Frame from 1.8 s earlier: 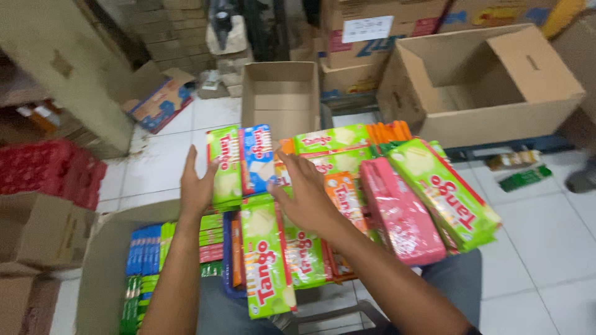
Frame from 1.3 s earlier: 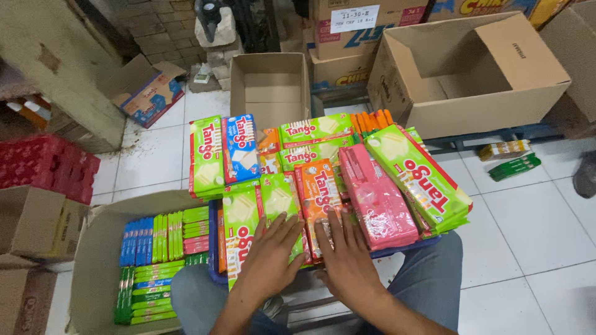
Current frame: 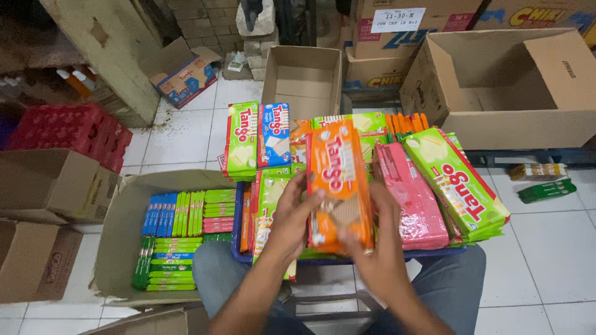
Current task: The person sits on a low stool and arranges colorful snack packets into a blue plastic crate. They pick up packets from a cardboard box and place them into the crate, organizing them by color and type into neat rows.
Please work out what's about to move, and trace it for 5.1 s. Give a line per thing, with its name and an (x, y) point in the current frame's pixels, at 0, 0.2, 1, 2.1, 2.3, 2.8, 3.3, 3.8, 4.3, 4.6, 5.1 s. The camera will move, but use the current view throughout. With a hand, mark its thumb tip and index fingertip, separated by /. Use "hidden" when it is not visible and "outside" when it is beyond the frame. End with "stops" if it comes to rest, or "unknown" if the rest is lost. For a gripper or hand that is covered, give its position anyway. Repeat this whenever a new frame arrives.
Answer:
orange Tango wafer stack: (339, 186) (323, 143) (307, 128) stops
green Tango wafer stack: (311, 210) (311, 210) (311, 210) (314, 210) (312, 215) (329, 228) (394, 176) (312, 129) (344, 110) (343, 127) (340, 132)
left hand: (321, 188)/(313, 170) (316, 153)/(303, 133) (310, 181)/(295, 159) (291, 181)/(288, 173) (289, 181)/(288, 174) (291, 178)/(289, 171) (302, 206)/(310, 182) (289, 136)/(282, 117) (306, 117)/(298, 101) (291, 143)/(271, 117) (289, 146)/(271, 119)
right hand: (341, 235)/(362, 189) (325, 149)/(343, 126) (306, 128)/(321, 123) (305, 207)/(329, 193) (306, 210)/(327, 195) (324, 213)/(353, 179) (390, 180)/(443, 173) (382, 169)/(411, 136) (338, 99)/(361, 87) (341, 118)/(353, 114) (338, 118)/(357, 106)

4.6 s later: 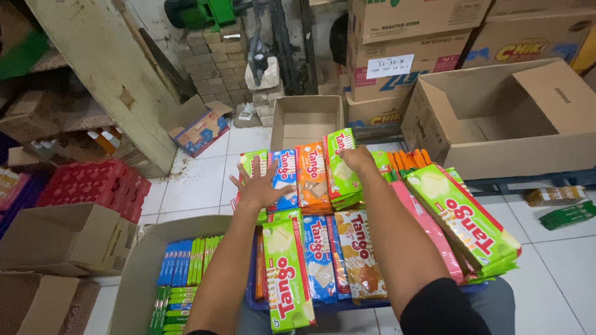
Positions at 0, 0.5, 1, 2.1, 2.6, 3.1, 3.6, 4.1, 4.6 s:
pink Tango wafer stack: (430, 231) (430, 231) (430, 231) (422, 231) (378, 226) (349, 230) (371, 118) (366, 157) (367, 162)
green Tango wafer stack: (463, 219) (463, 219) (463, 219) (454, 210) (458, 210) (461, 216) stops
left hand: (294, 185)/(275, 162) (293, 187)/(276, 163) (294, 188)/(276, 163) (434, 288)/(446, 252) (361, 255)/(343, 230) (303, 252)/(310, 233) (301, 95)/(320, 94) (339, 187)/(325, 161) (336, 187)/(324, 162)
right hand: (340, 158)/(352, 153) (337, 158)/(354, 146) (336, 159)/(351, 148) (457, 247)/(473, 213) (458, 244)/(475, 216) (398, 263)/(402, 227) (376, 134)/(369, 98) (351, 147)/(376, 138) (356, 149)/(382, 150)

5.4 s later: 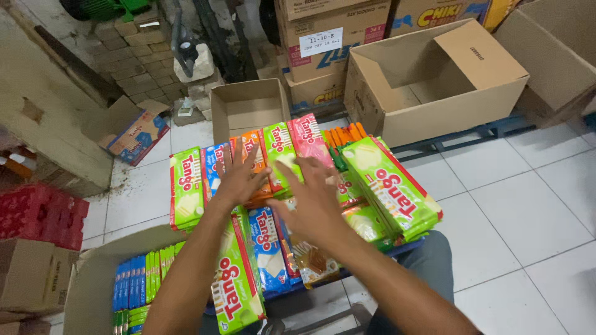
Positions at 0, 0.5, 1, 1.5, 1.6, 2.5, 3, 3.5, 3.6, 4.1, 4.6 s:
green Tango wafer stack: (391, 186) (370, 175) (394, 190) (394, 190) (394, 189) (353, 115) (339, 130) (342, 133) (343, 134) (346, 140) (345, 141)
green Tango wafer stack: (235, 274) (233, 271) (229, 255) (247, 253) (276, 249) (286, 244) stops
left hand: (269, 170)/(259, 146) (244, 267)/(204, 242) (258, 281)/(215, 251) (278, 276)/(240, 241) (298, 269)/(266, 233) (389, 257)/(393, 219) (385, 256)/(392, 217) (377, 252)/(394, 220) (375, 249)/(394, 221) (358, 251)/(389, 218) (363, 252)/(391, 220)
right hand: (275, 196)/(286, 158) (360, 210)/(379, 170) (280, 273)/(299, 233) (317, 259)/(327, 225) (355, 231)/(375, 197) (346, 128)/(362, 101) (329, 148)/(341, 130) (336, 153)/(342, 134) (338, 152)/(342, 133) (349, 159)/(355, 138) (346, 156)/(351, 141)

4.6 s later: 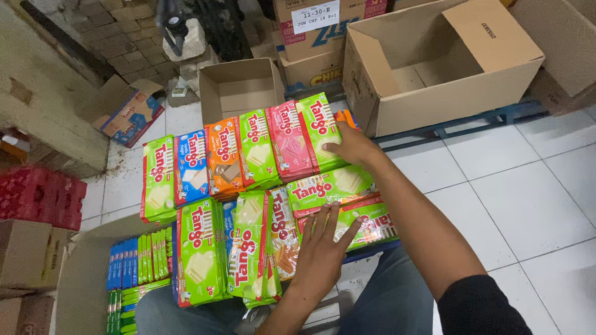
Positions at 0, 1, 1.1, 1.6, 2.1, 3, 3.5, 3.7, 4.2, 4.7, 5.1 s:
green Tango wafer stack: (333, 186) (337, 188) (343, 191) (394, 181) (363, 119) (354, 122) stops
green Tango wafer stack: (350, 225) (350, 225) (350, 225) (350, 225) (350, 225) (350, 225) (350, 225) (350, 225) (350, 225) (348, 246) (358, 190)
left hand: (332, 250)/(360, 219) (337, 265)/(346, 239) (333, 265)/(346, 241) (333, 272)/(347, 243) (354, 215)/(343, 179) (331, 170)/(338, 140) (332, 172)/(337, 140) (340, 167)/(335, 138) unknown
right hand: (323, 147)/(331, 131) (369, 194)/(382, 176) (374, 195)/(383, 171) (441, 192)/(450, 176) (369, 140)/(385, 128) (350, 128)/(361, 117) (352, 132)/(360, 119) (358, 116)/(367, 112) (366, 195)/(375, 164) (355, 273)/(335, 229) (370, 214)/(355, 181)

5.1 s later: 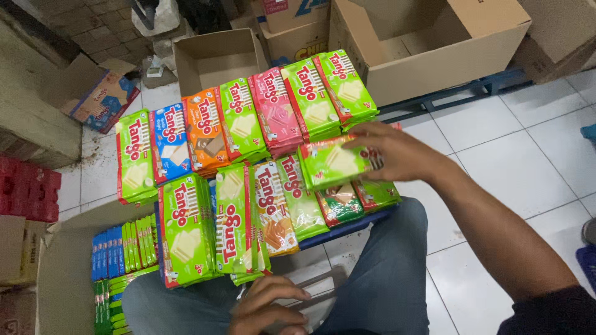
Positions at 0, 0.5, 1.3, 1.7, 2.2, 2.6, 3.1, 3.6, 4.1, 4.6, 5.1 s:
green Tango wafer stack: (346, 87) (346, 87) (346, 87) (341, 88) (342, 88) (341, 89) (342, 89) (342, 88) (356, 74) (385, 52) (377, 192)
green Tango wafer stack: (346, 158) (334, 152) (338, 151) (338, 151) (338, 151) (338, 151) (338, 151) (338, 151) (338, 151) (338, 151) (344, 147)
left hand: (306, 329)/(305, 316) (279, 314)/(279, 300) (276, 274)/(242, 235) (275, 273)/(241, 236) (273, 269)/(241, 233) (270, 268)/(239, 235) (268, 260)/(233, 230) (271, 260)/(240, 231) (271, 261)/(236, 231) (330, 201)/(342, 169) (319, 169)/(335, 150)
right hand: (359, 182)/(343, 149) (346, 169)/(331, 147) (352, 82)/(357, 70) (341, 101)/(353, 79) (344, 100)/(355, 80) (345, 91)/(356, 81) (343, 90)/(352, 87) (344, 89)/(350, 90) (367, 75)/(368, 76) (391, 79)/(391, 73) (362, 206)/(368, 198)

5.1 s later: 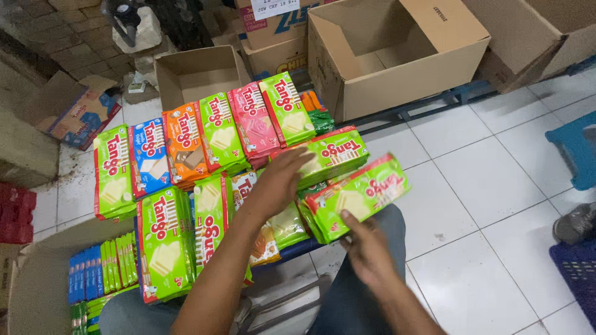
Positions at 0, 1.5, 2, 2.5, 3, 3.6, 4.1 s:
green Tango wafer stack: (357, 197) (341, 208) (328, 201) (334, 192) (333, 193) (325, 198) (325, 198)
green Tango wafer stack: (213, 228) (213, 228) (213, 228) (213, 228) (213, 228) (213, 228) (212, 249)
left hand: (301, 178)/(315, 158) (307, 233)/(286, 205) (304, 234)/(284, 196) (321, 218)/(273, 183) (286, 187)/(273, 175) (258, 287)/(227, 242) (228, 297)/(223, 276)
right hand: (342, 211)/(348, 204) (331, 233)/(330, 224) (363, 211)/(378, 187) (399, 180)/(387, 153) (385, 170)/(368, 150) (373, 213)/(378, 200) (277, 253)/(283, 245)

